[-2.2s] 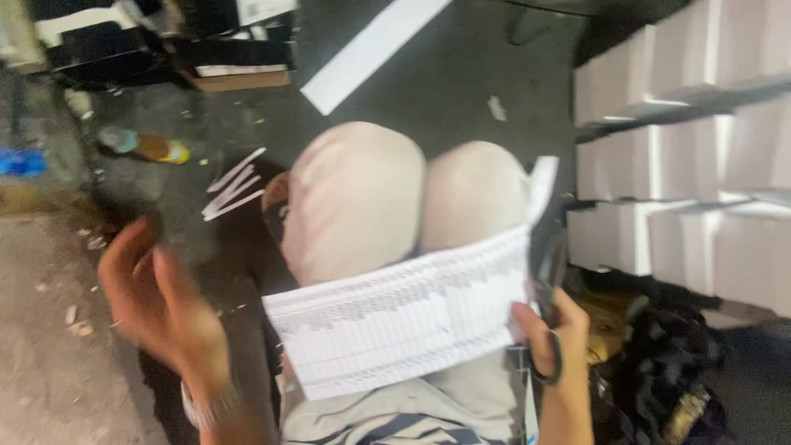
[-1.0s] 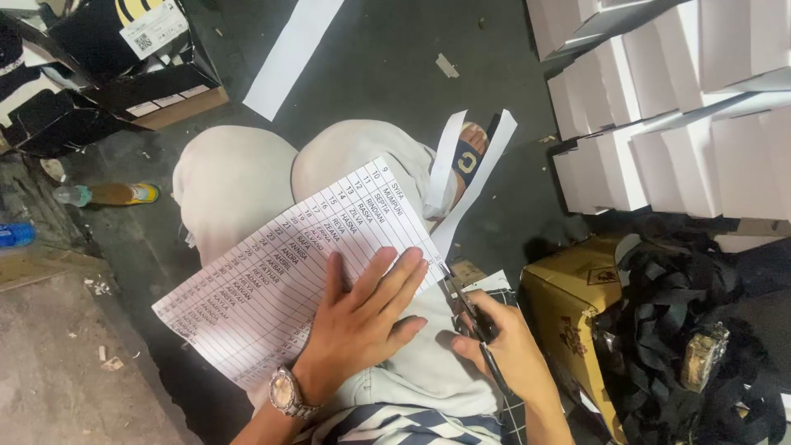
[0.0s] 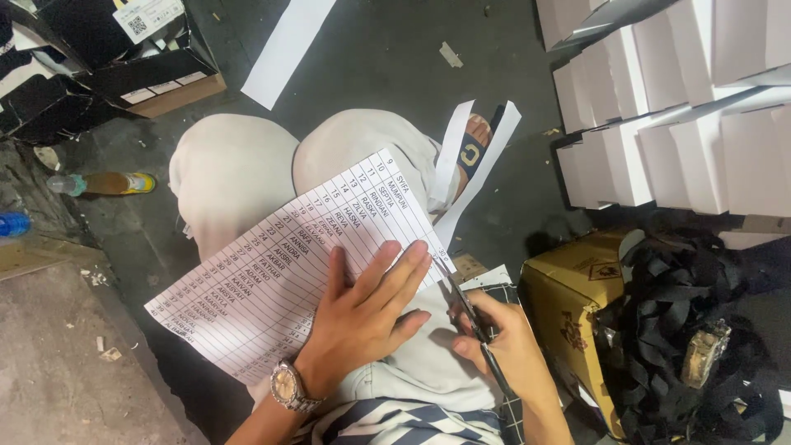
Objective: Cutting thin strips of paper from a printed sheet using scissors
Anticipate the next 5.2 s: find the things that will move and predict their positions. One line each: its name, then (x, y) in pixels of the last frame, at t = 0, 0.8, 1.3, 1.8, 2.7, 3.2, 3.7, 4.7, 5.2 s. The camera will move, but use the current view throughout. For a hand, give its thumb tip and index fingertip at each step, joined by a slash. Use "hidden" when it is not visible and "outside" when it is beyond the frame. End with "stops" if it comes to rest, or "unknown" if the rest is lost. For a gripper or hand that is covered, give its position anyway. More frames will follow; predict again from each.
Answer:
black scissors: (470, 315) (469, 314) (468, 312) (467, 309) (464, 305) (463, 302) (462, 296) (458, 289) (459, 289)
right hand: (453, 341)/(454, 321) (453, 339)/(457, 324) (451, 338)/(456, 324) (449, 339)/(457, 328) (446, 337)/(452, 314) (444, 336)/(461, 321) (439, 329)/(451, 308) (428, 319)/(439, 288) (430, 317)/(443, 295)

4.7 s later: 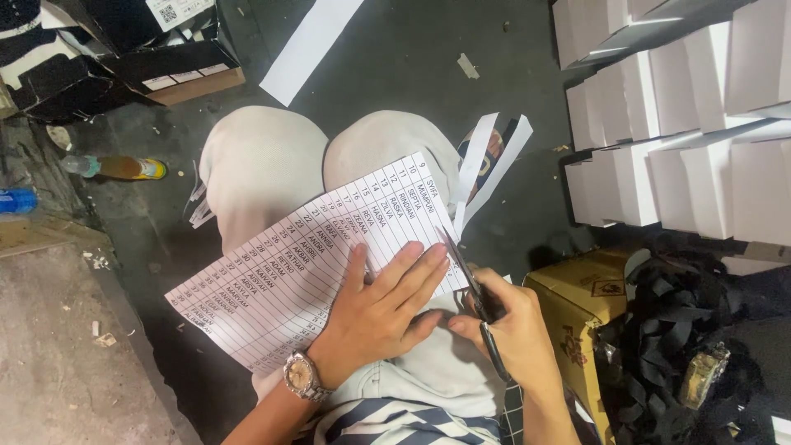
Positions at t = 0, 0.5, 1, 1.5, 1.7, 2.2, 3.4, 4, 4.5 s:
black scissors: (476, 294) (476, 294) (474, 290) (474, 290) (474, 288) (472, 285) (469, 274) (466, 266) (465, 265)
right hand: (447, 322)/(455, 293) (448, 320)/(458, 300) (441, 316)/(451, 283) (442, 312)/(449, 283) (440, 310)/(454, 290) (437, 308)/(455, 283) (432, 296)/(451, 282) (426, 291)/(446, 267) (428, 288)/(447, 280)

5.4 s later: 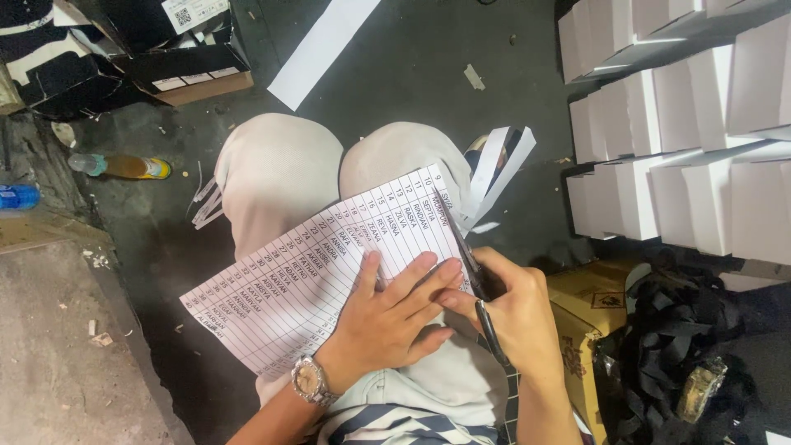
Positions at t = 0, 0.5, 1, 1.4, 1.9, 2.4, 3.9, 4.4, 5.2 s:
thin paper strip: hidden hidden hidden hidden hidden hidden (456, 206) (456, 206) (449, 183)
left hand: (456, 333)/(460, 281) (457, 332)/(450, 291) (456, 332)/(462, 280) (456, 332)/(456, 283) (457, 331)/(457, 281) (457, 331)/(444, 292) (456, 332)/(452, 290) (408, 287)/(406, 259) (438, 142)/(434, 161)
right hand: (437, 294)/(451, 277) (440, 287)/(459, 279) (442, 291)/(458, 277) (439, 289)/(461, 282) (439, 290)/(455, 275) (438, 287)/(466, 284) (435, 281)/(454, 274) (431, 280)/(453, 270) (433, 289)/(466, 279)

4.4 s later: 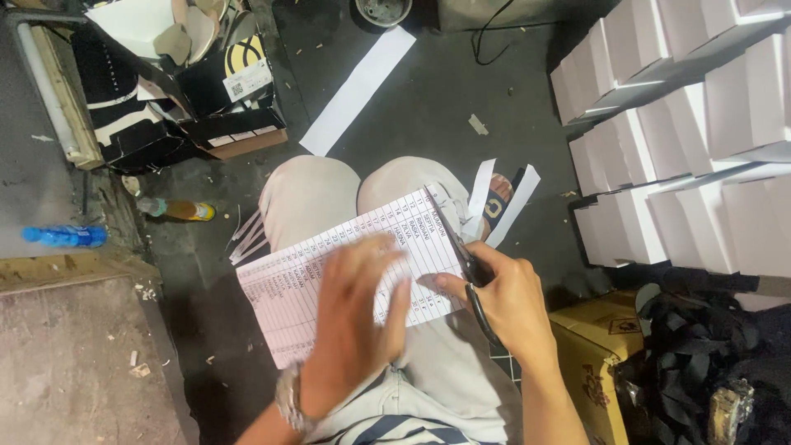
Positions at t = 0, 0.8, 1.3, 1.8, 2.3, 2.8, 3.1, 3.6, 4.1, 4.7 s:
printed paper sheet: (350, 274) (353, 280) (366, 278) (366, 278) (353, 286) (360, 288) (363, 290) (373, 283) stops
black scissors: (468, 265) (469, 268) (545, 268) (525, 273) (499, 279) (506, 299) (514, 305) (507, 375) (502, 375) (500, 369)
thin paper strip: (452, 218) (442, 199) (256, 178) (252, 217) (252, 217) hidden hidden hidden hidden hidden
left hand: (405, 276)/(403, 251) (427, 163)/(426, 178) (224, 179)/(229, 186) (211, 250)/(214, 248) (442, 352)/(454, 339) (454, 324)/(454, 310) (455, 323)/(457, 318) (472, 323)/(474, 326) stops
right hand: (430, 280)/(450, 274) (433, 290)/(463, 283) (543, 267)/(527, 265) unknown

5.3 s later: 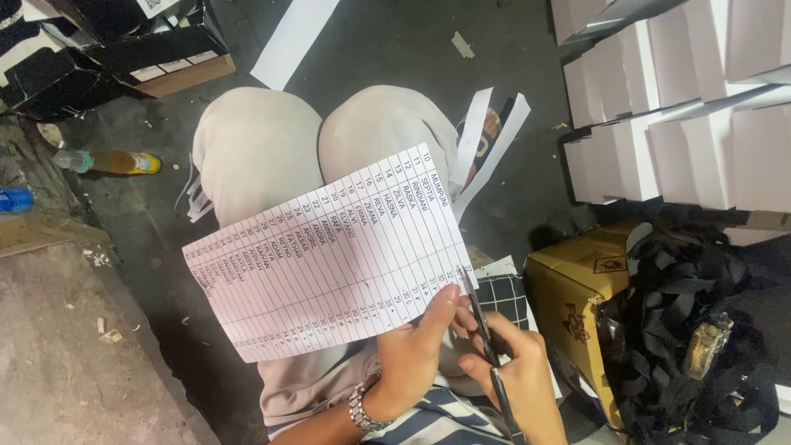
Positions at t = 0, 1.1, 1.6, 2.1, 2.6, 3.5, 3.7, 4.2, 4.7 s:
black scissors: (487, 339) (484, 331) (484, 327) (480, 324) (477, 320) (478, 311) (486, 308) (480, 300) (477, 296)
left hand: (455, 294)/(459, 299) (457, 295)/(458, 304) (458, 295)/(460, 302) (453, 295)/(456, 316) (452, 293)/(453, 302) (451, 297)/(454, 305) (456, 372)/(444, 395) (427, 212)/(413, 148) (421, 212)/(396, 147)
right hand: (460, 359)/(475, 350) (462, 353)/(468, 340) (451, 344)/(471, 344) (451, 347)/(461, 329) (442, 332)/(463, 327) (445, 323)/(461, 318) (450, 320)/(467, 310) (445, 317)/(466, 311) (439, 313)/(459, 292)

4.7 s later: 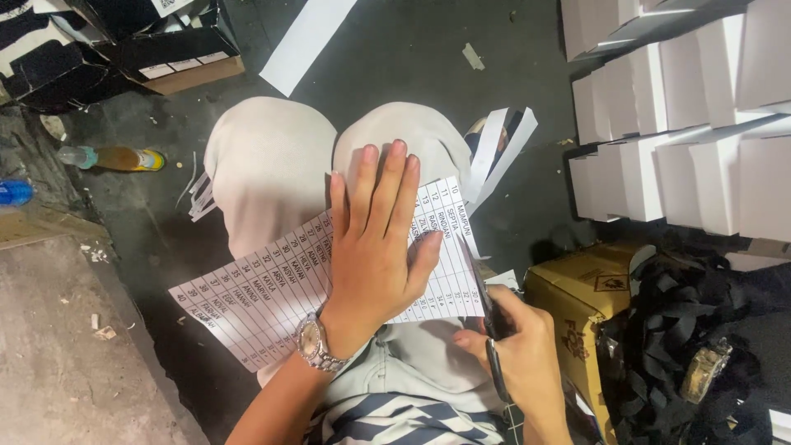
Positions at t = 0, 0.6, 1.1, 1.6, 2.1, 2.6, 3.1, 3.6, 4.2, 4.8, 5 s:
black scissors: (488, 314) (486, 304) (484, 298) (483, 294) (480, 288) (480, 284) (478, 282) (477, 276) (473, 270) stops
left hand: (438, 230)/(417, 164) (435, 230)/(414, 164) (433, 230)/(414, 164) (432, 230)/(413, 164) (432, 230)/(414, 164) (432, 230)/(414, 164) (432, 231)/(414, 164) (433, 231)/(415, 164) (433, 232)/(419, 167) (441, 192)/(434, 164) (463, 175)/(452, 191)
right hand: (450, 331)/(469, 309) (451, 322)/(465, 296) (449, 322)/(464, 285) (445, 311)/(459, 273) (441, 307)/(457, 276) (440, 301)/(457, 277) (435, 302)/(453, 281) (437, 293)/(455, 279) (432, 291)/(454, 272) (435, 282)/(454, 270) (434, 287)/(463, 285)

